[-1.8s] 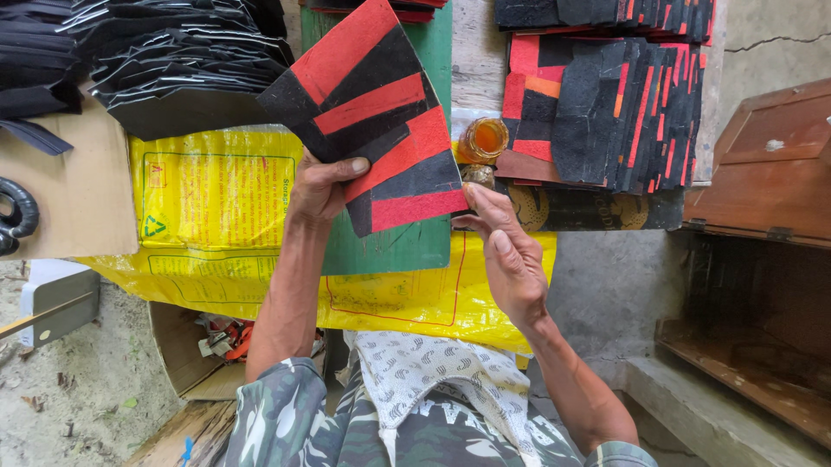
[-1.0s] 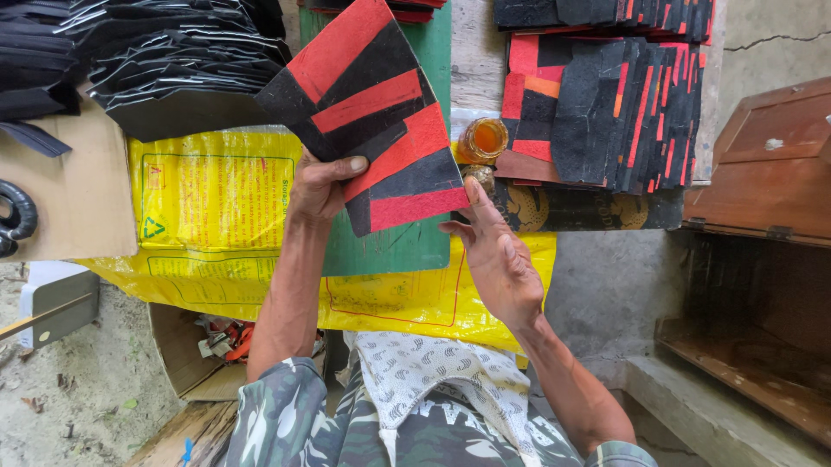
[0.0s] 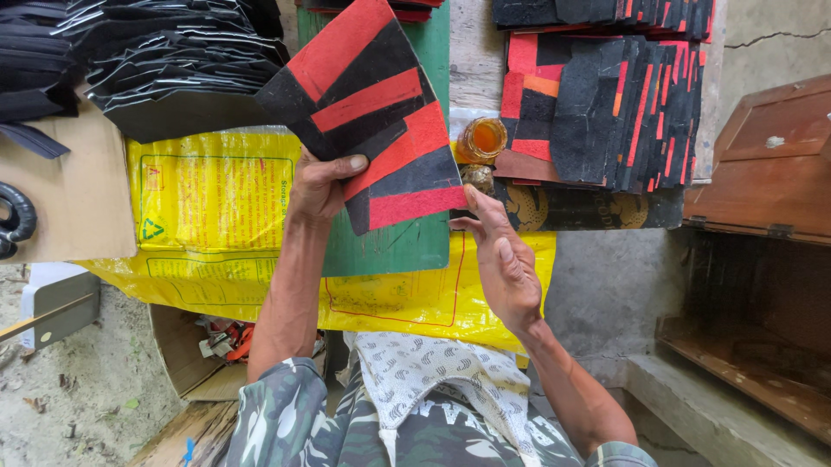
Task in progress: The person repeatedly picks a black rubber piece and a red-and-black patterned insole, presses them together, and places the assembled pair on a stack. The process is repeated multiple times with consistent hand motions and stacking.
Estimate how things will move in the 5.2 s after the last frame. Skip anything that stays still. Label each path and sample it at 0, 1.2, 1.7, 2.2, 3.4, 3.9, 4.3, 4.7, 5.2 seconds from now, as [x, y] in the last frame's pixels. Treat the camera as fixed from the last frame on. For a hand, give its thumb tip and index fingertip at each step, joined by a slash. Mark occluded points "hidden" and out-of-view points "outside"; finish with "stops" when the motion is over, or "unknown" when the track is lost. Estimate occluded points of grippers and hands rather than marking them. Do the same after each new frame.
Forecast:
red-and-black patterned panel: [369, 117] outside outside outside outside stops
black rubber piece: [190, 114] [190, 114] [190, 114] [190, 114] [190, 114] [190, 114] [187, 116] [196, 115] [256, 153]
left hand: [362, 162]/[356, 112] outside outside outside [586, 85]/[599, 56] [257, 137]/[260, 100] [277, 137]/[260, 138] [241, 144]/[222, 122] [250, 172]/[230, 143]
right hand: [504, 249]/[473, 192] [669, 235]/[648, 197] [648, 236]/[634, 201] [636, 233]/[620, 201] [592, 167]/[586, 143] [511, 164]/[493, 148] stops

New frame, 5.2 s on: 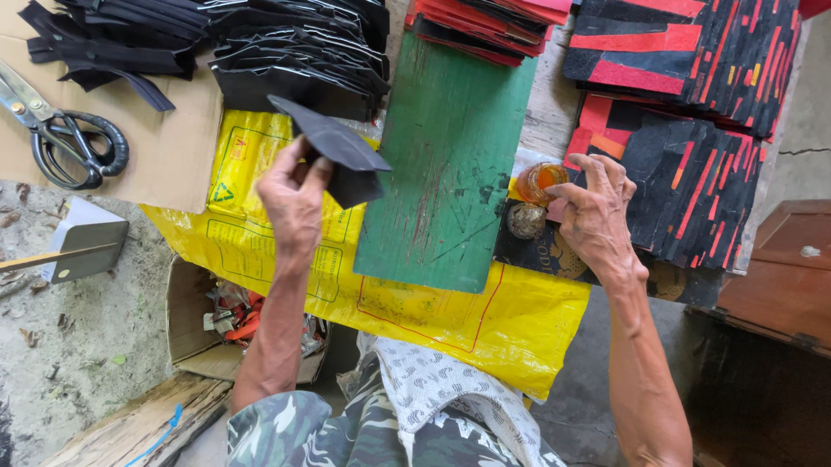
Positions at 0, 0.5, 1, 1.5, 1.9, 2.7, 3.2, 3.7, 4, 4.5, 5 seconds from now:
black rubber piece: [335, 147] [385, 155] [443, 178] [496, 229] [513, 245] [510, 240] [510, 225] [510, 199] [517, 200] [520, 199] [500, 176]
black rubber piece: [296, 95] [391, 127] [382, 124] stops
left hand: [332, 161]/[319, 133] [385, 146]/[382, 93] [427, 170]/[429, 131] [500, 229]/[507, 199] [520, 251]/[530, 196] [517, 246]/[528, 192] [517, 229]/[520, 172] [518, 226]/[521, 172] [525, 229]/[530, 171] [527, 225]/[532, 168] [509, 198]/[503, 157]
right hand: [569, 207]/[549, 194] [572, 206]/[552, 194] [592, 203]/[572, 180] [556, 218]/[583, 181] [559, 220]/[576, 187] [558, 226]/[571, 190] [535, 243]/[546, 211] [549, 246]/[560, 199] [547, 241]/[557, 194] [549, 247]/[555, 203] [590, 247]/[557, 227]

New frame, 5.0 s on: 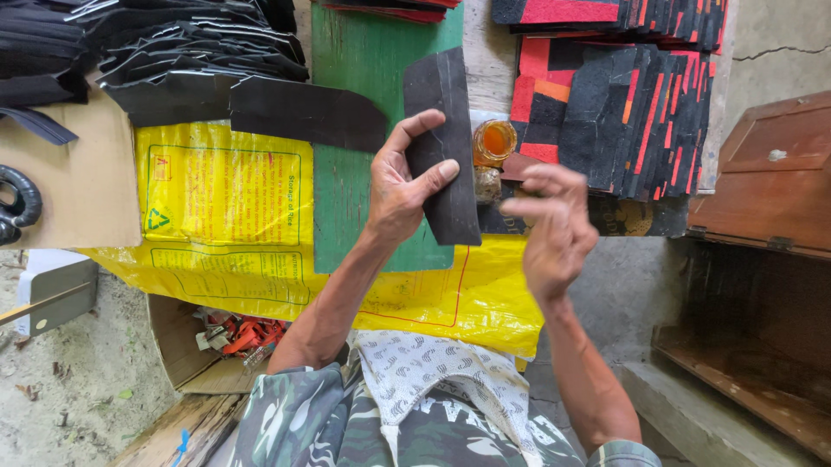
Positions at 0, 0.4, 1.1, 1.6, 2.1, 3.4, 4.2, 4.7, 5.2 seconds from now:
black rubber piece: [443, 147] [446, 142] [455, 143] [453, 131] [442, 126] [467, 154] [496, 150] stops
left hand: [453, 169]/[440, 126] [455, 188]/[450, 138] [467, 196]/[457, 129] [465, 189]/[452, 116] [463, 179]/[441, 108] [470, 213]/[465, 137] [478, 200]/[475, 132] [483, 186]/[463, 109] [480, 184]/[463, 119]
right hand: [539, 208]/[504, 192] [507, 169]/[500, 154] [508, 170]/[501, 155] [484, 206]/[491, 159] [477, 224]/[478, 182] [509, 215]/[500, 156] [556, 184]/[572, 124] [503, 186]/[558, 112] [499, 188]/[538, 115]

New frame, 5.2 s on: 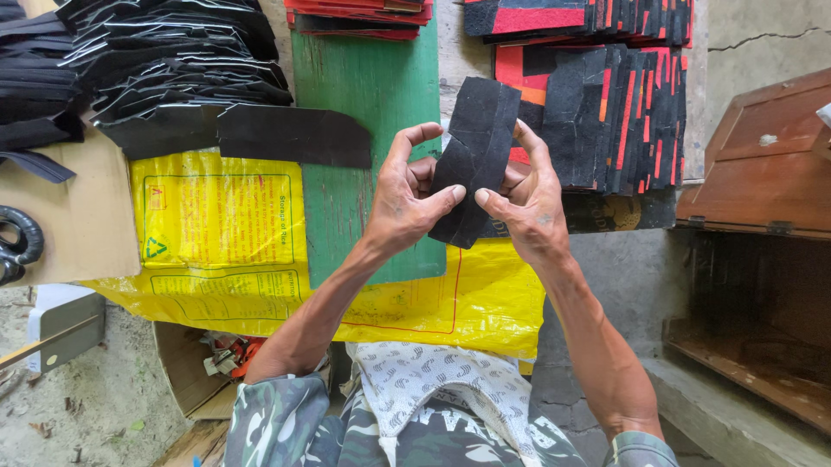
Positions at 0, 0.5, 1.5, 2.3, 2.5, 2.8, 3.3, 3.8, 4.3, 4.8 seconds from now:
black rubber piece: [474, 161] [471, 165] [476, 171] [496, 88] outside outside outside outside outside outside
left hand: [461, 190]/[440, 128] [465, 190]/[446, 137] [461, 178]/[463, 145] [488, 109]/[487, 64] [516, 17]/outside outside outside outside outside outside
right hand: [479, 193]/[512, 119] [475, 192]/[506, 126] [485, 189]/[518, 122] [606, 174]/[700, 138] [712, 198]/outside [598, 198]/[695, 158] [577, 198]/[638, 160] [571, 199]/[616, 162] [570, 200]/[610, 163] [554, 209]/[588, 168]

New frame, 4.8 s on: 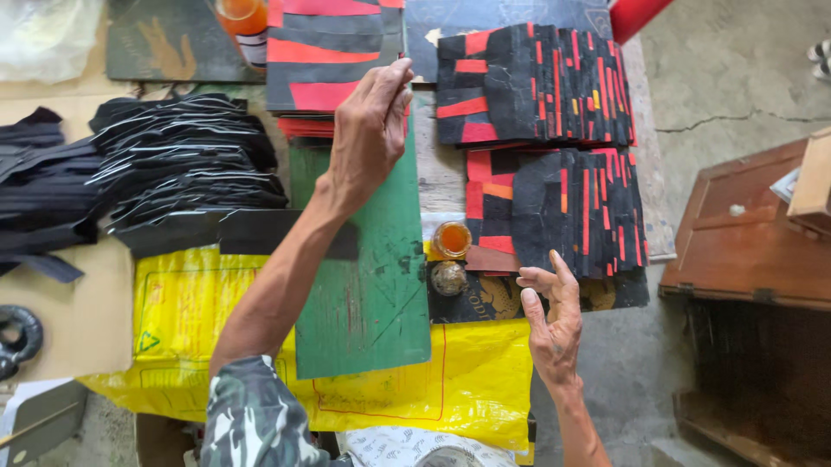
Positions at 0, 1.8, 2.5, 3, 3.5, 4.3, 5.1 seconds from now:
red-and-black striped panel: [331, 44] [199, 81] [341, 281] [348, 297] [354, 306] [402, 319] [405, 327]
left hand: [417, 96]/[414, 68] [113, 66]/[92, 49] [270, 303]/[293, 286] [335, 296]/[342, 280] [333, 301]/[339, 271] [378, 315]/[385, 281] [381, 318]/[386, 285]
right hand: [526, 292]/[552, 254] [492, 287]/[507, 250] [479, 254]/[457, 243] [483, 261]/[457, 251] [474, 264]/[458, 250] [484, 269]/[500, 225] [471, 278]/[471, 241]

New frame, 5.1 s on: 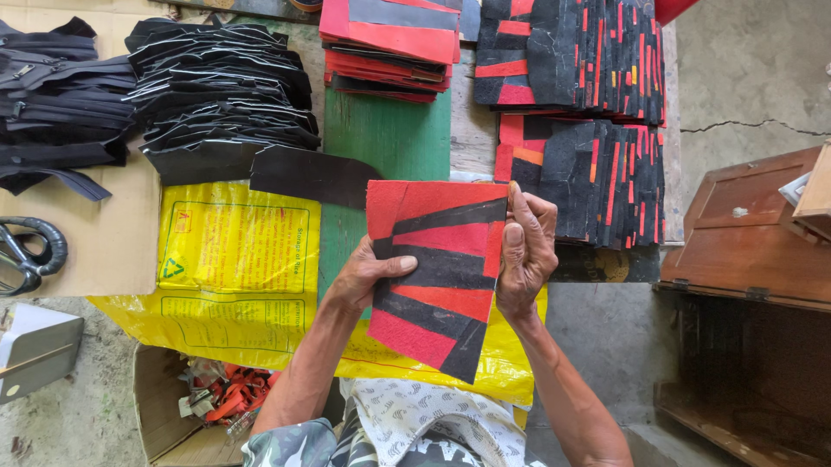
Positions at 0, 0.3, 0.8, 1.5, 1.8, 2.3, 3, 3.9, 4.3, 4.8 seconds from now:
red-and-black striped panel: [435, 272] [433, 270] [424, 246] [433, 256] [425, 232] [414, 218] [424, 209] [417, 185] [418, 183] [412, 173]
left hand: [412, 263]/[418, 232] [411, 260]/[417, 230] [406, 243]/[410, 213] [413, 251]/[417, 225] [408, 234]/[411, 204] [388, 234]/[399, 191] [411, 238]/[415, 189] [403, 212]/[405, 172] [405, 209]/[406, 169] [402, 202]/[399, 162]
right hand: [512, 225]/[516, 189] [510, 223]/[515, 188] [495, 244]/[496, 212] [514, 218]/[510, 178] [498, 246]/[494, 204] [504, 210]/[503, 199] [513, 208]/[494, 211] [494, 240]/[493, 205] [500, 244]/[497, 205] [500, 254]/[493, 213]

